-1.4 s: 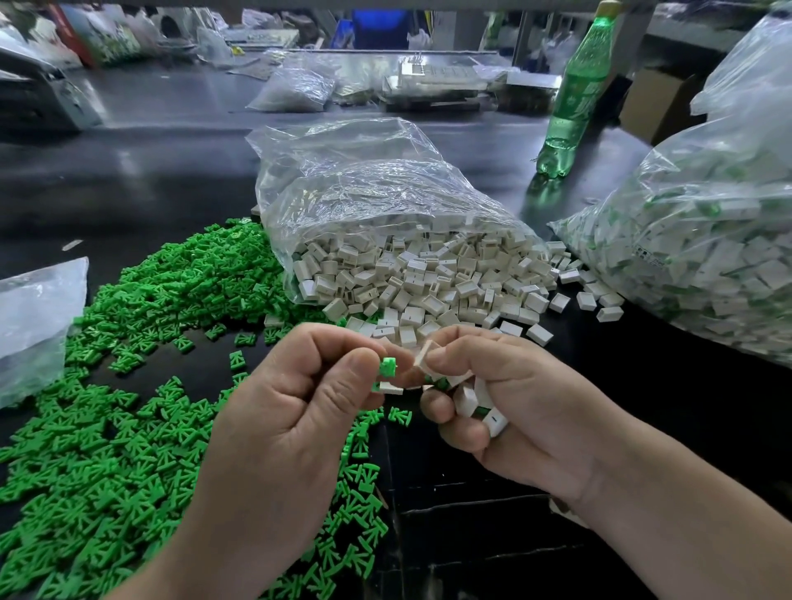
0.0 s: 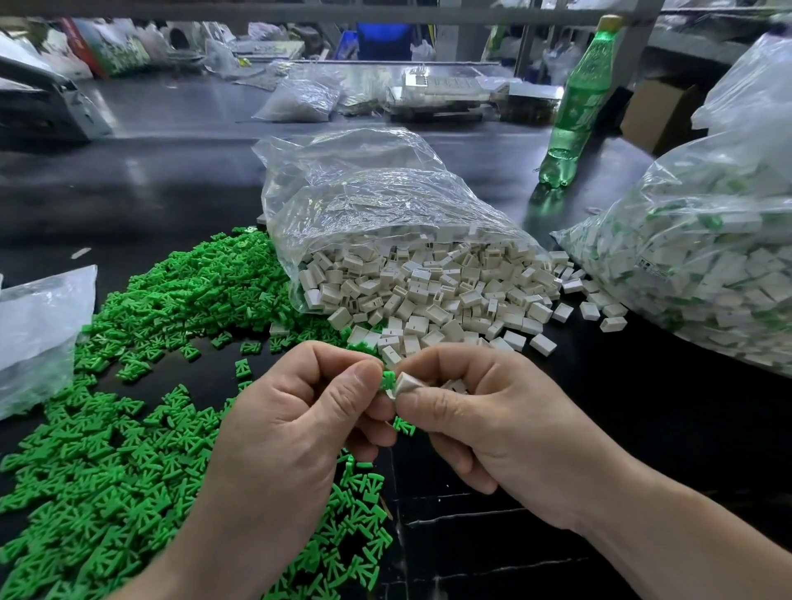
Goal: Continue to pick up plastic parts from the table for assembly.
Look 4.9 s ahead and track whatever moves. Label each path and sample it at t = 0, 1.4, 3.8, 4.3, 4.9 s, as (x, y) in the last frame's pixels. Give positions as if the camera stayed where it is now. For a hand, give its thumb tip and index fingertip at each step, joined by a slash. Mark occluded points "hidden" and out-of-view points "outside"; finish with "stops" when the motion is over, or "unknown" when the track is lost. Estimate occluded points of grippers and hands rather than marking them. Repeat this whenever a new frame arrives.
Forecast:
handful of assembled white-and-green parts: (455, 388) (469, 450) hidden hidden (463, 448)
green plastic clip: (387, 381) (388, 402) hidden hidden (392, 397)
left hand: (370, 377)/(382, 379) (384, 381)/(441, 366) unknown
right hand: (395, 397)/(386, 400) (400, 408)/(413, 443) (315, 489)/(307, 511) (307, 477)/(297, 508) (406, 398)/(389, 410)

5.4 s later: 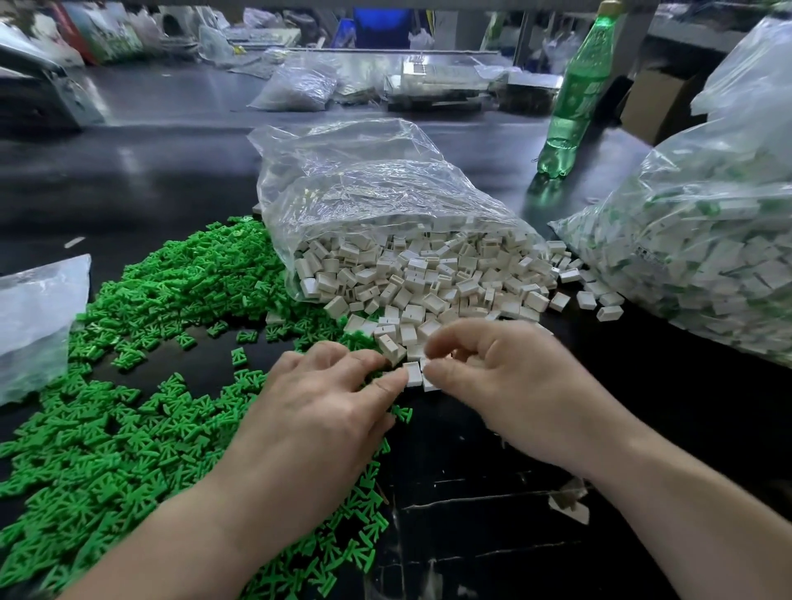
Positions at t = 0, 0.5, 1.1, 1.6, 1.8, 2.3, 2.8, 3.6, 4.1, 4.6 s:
handful of assembled white-and-green parts: hidden hidden (475, 392) (470, 401) (460, 409) hidden hidden hidden (427, 464) (450, 419)
white plastic housing: (413, 374) (388, 390) (423, 356) (414, 353) (405, 361) (402, 356) (399, 365) (381, 394) (366, 416) (421, 375)
green plastic clip: hidden hidden (361, 356) (366, 359) (362, 354) (389, 361) (388, 370) (370, 397) (356, 418) (410, 370)
left hand: (389, 416)/(401, 372) (391, 390)/(392, 369) (373, 376)/(365, 328) (373, 372)/(377, 348) (369, 374)/(362, 356) (383, 366)/(381, 364) (374, 370)/(384, 374) (317, 343)/(425, 412) (365, 329)/(414, 371) (411, 382)/(411, 346)
right hand: (419, 363)/(420, 364) (399, 392)/(399, 384) (425, 359)/(415, 344) (412, 356)/(422, 372) (403, 358)/(417, 387) (401, 351)/(407, 380) (398, 368)/(399, 386) (311, 455)/(285, 457) (361, 408)/(370, 445) (396, 353)/(378, 392)

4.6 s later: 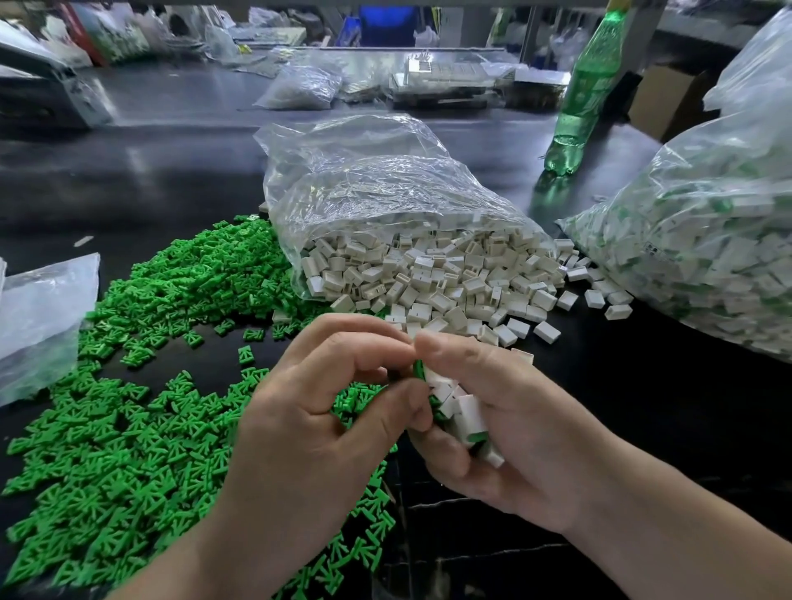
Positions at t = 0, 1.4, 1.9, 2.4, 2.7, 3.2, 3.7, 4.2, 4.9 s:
handful of assembled white-and-green parts: (460, 418) hidden (482, 425) (490, 428) (506, 395) (500, 391) (474, 421) (467, 432) (471, 441)
white plastic housing: hidden (415, 408) (414, 379) (428, 404) (449, 356) (443, 347) (409, 363) (406, 373) (399, 384)
green plastic clip: hidden hidden hidden (417, 444) (417, 444) (413, 422) (399, 370) (398, 370) (390, 382)
left hand: (421, 380)/(421, 344) (420, 416)/(410, 408) (428, 399)/(419, 375) (414, 380)/(422, 360) (420, 417)/(409, 374) (415, 424)/(400, 422) (382, 369)/(391, 364) (396, 384)/(395, 370) (393, 363)/(425, 359)
right hand: (406, 351)/(387, 390) (416, 410)/(423, 407) (411, 381)/(417, 402) (418, 393)/(411, 412) (448, 360)/(445, 364) (441, 351)/(442, 351) (408, 362)/(420, 385) (403, 371)/(406, 392) (401, 379)/(390, 397)

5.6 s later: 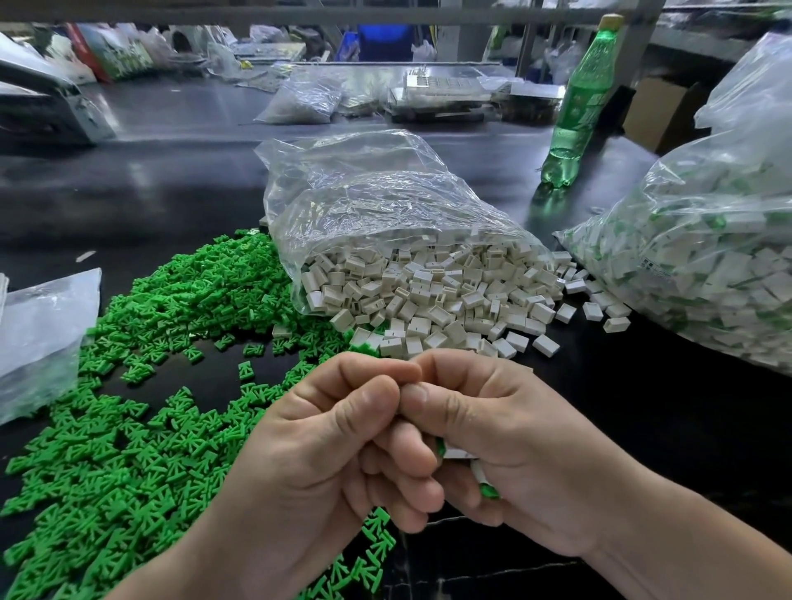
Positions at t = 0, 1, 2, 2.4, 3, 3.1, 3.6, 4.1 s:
handful of assembled white-and-green parts: (468, 465) (497, 384) (479, 460) (489, 412) (481, 434) (480, 436) (471, 443) (468, 452)
white plastic housing: hidden (398, 388) (397, 391) (432, 365) (419, 384) (416, 383) (405, 381) (405, 394)
left hand: (395, 387)/(423, 374) (404, 405)/(399, 353) (407, 406)/(396, 382) (399, 413)/(389, 392) (379, 376)/(385, 356) (380, 384)/(378, 360) (371, 384)/(381, 370) (396, 400)/(394, 388)
right hand: (396, 387)/(392, 411) (454, 331)/(459, 355) (401, 388)/(402, 398) (429, 364)/(428, 372) (418, 385)/(410, 394) (417, 383)/(409, 392) (410, 378)/(417, 405) (407, 389)/(414, 415)

